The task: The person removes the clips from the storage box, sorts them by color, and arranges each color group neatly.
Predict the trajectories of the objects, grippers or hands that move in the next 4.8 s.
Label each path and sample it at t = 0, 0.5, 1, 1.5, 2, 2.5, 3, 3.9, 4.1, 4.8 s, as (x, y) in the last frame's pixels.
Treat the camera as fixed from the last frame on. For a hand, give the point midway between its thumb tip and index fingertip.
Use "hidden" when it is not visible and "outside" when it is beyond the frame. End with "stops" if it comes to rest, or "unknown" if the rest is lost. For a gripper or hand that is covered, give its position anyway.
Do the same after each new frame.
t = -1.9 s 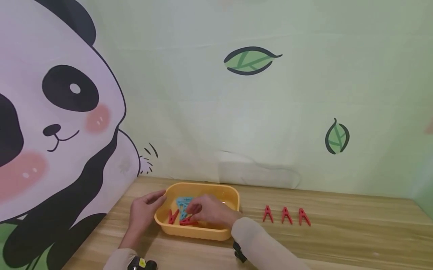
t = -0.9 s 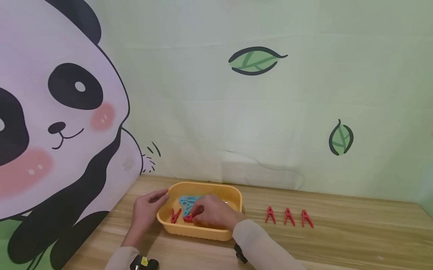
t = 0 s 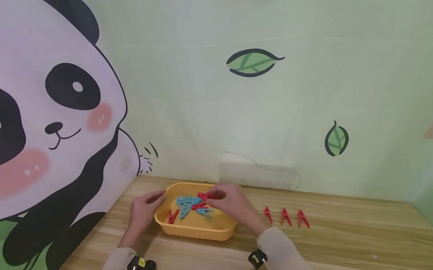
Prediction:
red clip: (204, 197) (224, 197) (244, 203) (256, 216) (263, 225) (267, 229) stops
right hand: (204, 194) (223, 194) (241, 200) (251, 211) (258, 221) (263, 224) stops

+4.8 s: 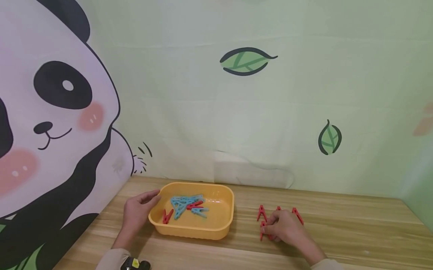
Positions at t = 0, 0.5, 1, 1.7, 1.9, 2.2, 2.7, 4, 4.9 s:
right hand: (258, 222) (258, 215) (232, 201) (198, 196) (193, 195) (190, 192) (192, 195) (192, 201) (192, 204)

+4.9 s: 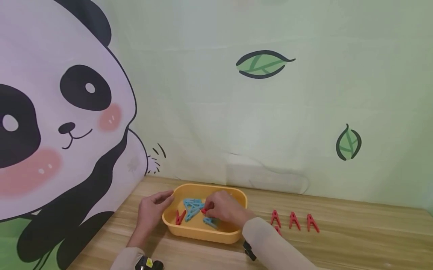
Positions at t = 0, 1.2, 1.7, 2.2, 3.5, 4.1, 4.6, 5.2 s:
red clip: (206, 210) (225, 206) (243, 210) (263, 216) (295, 229) (299, 238) stops
right hand: (204, 206) (223, 202) (238, 205) (256, 208) (285, 219) (289, 228) stops

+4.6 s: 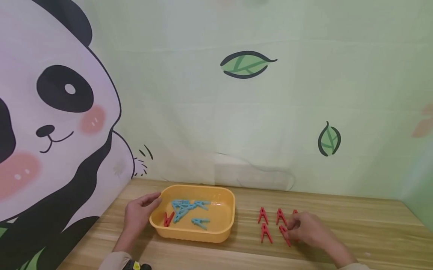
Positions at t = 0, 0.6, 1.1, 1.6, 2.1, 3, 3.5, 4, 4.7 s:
right hand: (278, 224) (278, 226) (277, 225) (276, 224) (276, 222) (227, 203) (196, 200) (176, 204) (169, 209)

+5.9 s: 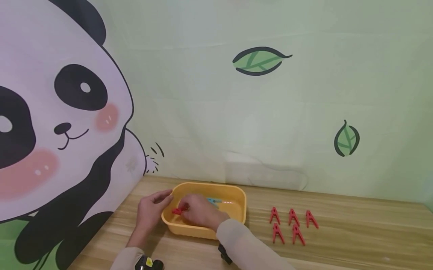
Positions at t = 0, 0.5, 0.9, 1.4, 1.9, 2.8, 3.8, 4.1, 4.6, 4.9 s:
red clip: (177, 211) (181, 201) (191, 196) (212, 199) (238, 201) (281, 209) (307, 222) (314, 229) (316, 237) (317, 237)
right hand: (181, 208) (182, 200) (190, 195) (211, 197) (233, 197) (272, 205) (298, 216) (303, 220) (307, 227) (307, 228)

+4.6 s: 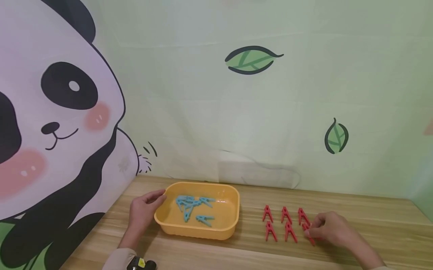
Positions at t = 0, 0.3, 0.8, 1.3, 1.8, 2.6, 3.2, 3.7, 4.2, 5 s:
right hand: (299, 223) (299, 224) (299, 224) (298, 223) (298, 222) (294, 213) (254, 197) (218, 198) (202, 204) (200, 209)

